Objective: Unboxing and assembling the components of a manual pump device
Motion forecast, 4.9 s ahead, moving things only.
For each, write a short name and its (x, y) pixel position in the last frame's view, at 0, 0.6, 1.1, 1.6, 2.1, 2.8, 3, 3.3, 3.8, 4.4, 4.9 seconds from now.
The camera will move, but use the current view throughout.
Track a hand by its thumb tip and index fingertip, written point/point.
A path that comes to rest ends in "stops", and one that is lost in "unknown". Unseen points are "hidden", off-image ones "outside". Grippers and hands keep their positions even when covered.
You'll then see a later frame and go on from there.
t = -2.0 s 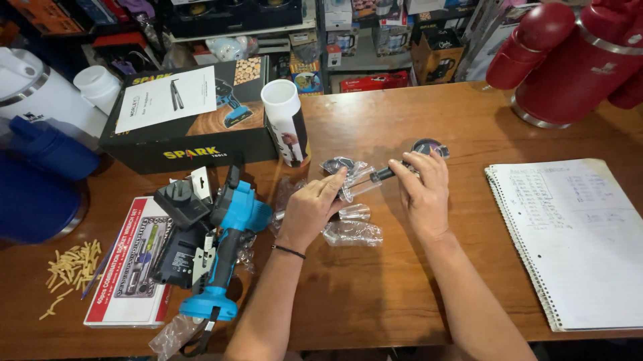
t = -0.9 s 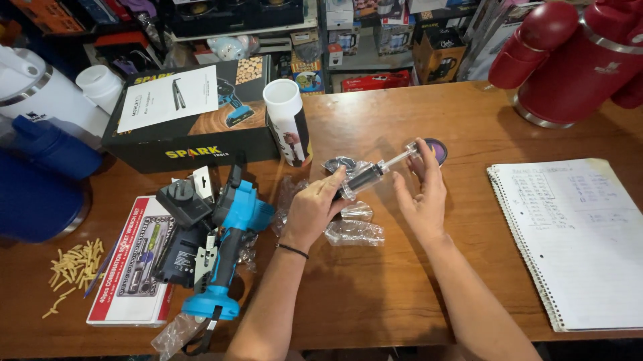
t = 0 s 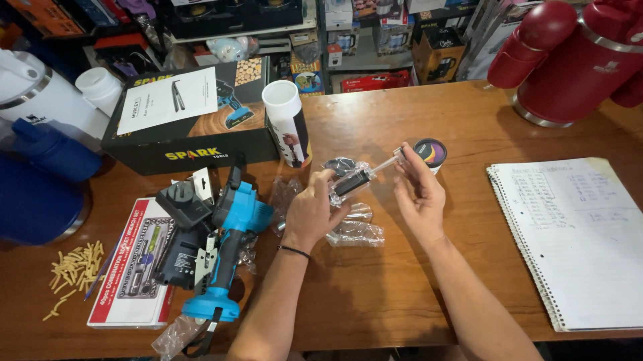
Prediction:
black and clear manual pump: (342, 190) (341, 191) (343, 194) (355, 191) (333, 171) (323, 175) (317, 174) (309, 172) (295, 154) (290, 164) (301, 165)
clear plastic wrapper sleeve: (356, 235) (356, 235) (356, 235) (356, 235) (362, 237) (358, 245) (363, 238) (371, 236) stops
left hand: (352, 205)/(331, 172) (350, 208)/(333, 181) (356, 208)/(338, 178) (349, 210)/(352, 166) (339, 186)/(334, 160) (320, 179)/(325, 160) (310, 178)/(315, 159) (296, 177)/(299, 154) (270, 154)/(268, 122) (216, 168)/(219, 120) (233, 137)/(251, 136)
right hand: (396, 178)/(407, 149) (399, 179)/(409, 149) (386, 184)/(420, 142) (397, 172)/(393, 166) (355, 205)/(352, 174) (347, 214)/(344, 205) (355, 208)/(349, 198) (360, 205)/(360, 194) (360, 205)/(360, 194) (366, 209)/(365, 203) (368, 208)/(369, 205)

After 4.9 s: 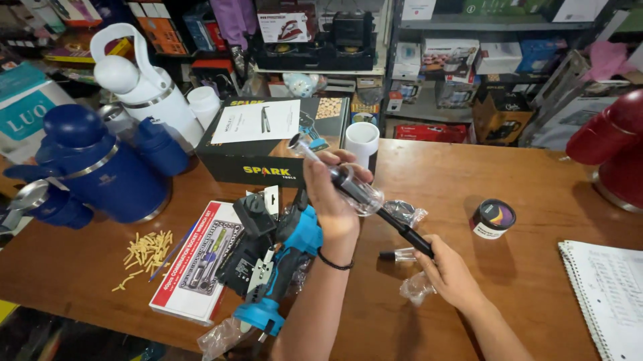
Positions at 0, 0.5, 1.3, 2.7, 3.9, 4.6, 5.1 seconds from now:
black and clear manual pump: (365, 199) (417, 218) (433, 202) (459, 226) (455, 232) (450, 234) (445, 232)
left hand: (319, 163)/(333, 165) (395, 186)/(410, 190) (397, 175)/(401, 159) (431, 274)/(451, 247) (428, 260)/(447, 242) (428, 263)/(438, 248) (432, 259)/(444, 236)
right hand: (418, 253)/(419, 251) (422, 253)/(424, 244) (463, 240)/(479, 230) (477, 178)/(491, 169) (529, 204)/(565, 194) (503, 203)/(578, 183) (487, 203)/(535, 180)

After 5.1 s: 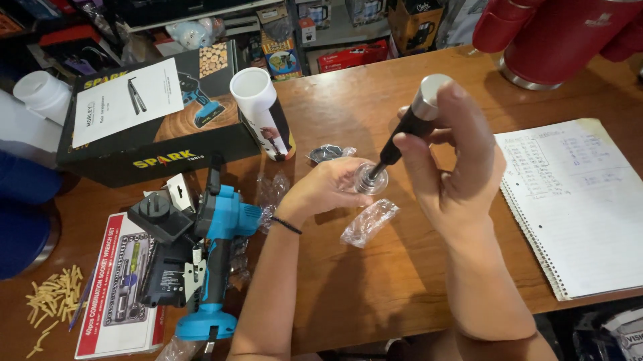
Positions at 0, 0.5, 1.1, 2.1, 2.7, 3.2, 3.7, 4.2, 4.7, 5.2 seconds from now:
black and clear manual pump: (374, 175) (359, 173) (361, 174) (363, 161) (370, 166) (370, 173) (372, 172) stops
left hand: (372, 203)/(379, 175) (365, 196)/(359, 179) (365, 197)/(365, 178) (363, 180)/(365, 148) (365, 189)/(371, 157) (363, 200)/(361, 184) (361, 203)/(355, 196) (363, 202)/(359, 190) (368, 204)/(364, 195) (371, 199)/(371, 183)
right hand: (406, 134)/(449, 94) (357, 139)/(355, 123) (366, 144)/(369, 136) (371, 142)/(394, 94) (383, 125)/(400, 84) (369, 147)/(369, 114) (373, 146)/(378, 112) (364, 145)/(388, 115) (371, 136)/(396, 100) (381, 128)/(407, 91)

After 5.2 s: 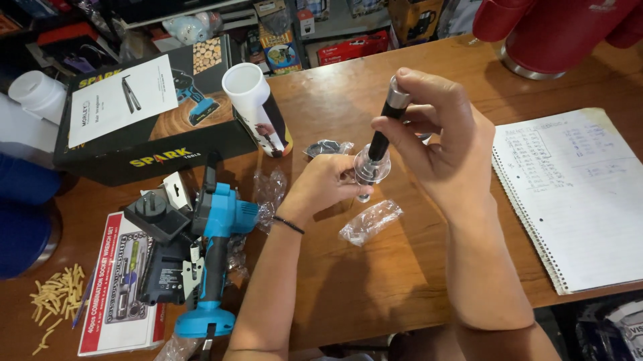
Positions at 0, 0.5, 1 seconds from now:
left hand: (371, 193)/(371, 177) (365, 188)/(361, 155) (365, 193)/(354, 187)
right hand: (378, 121)/(404, 82) (364, 123)/(380, 97) (356, 128)/(371, 102)

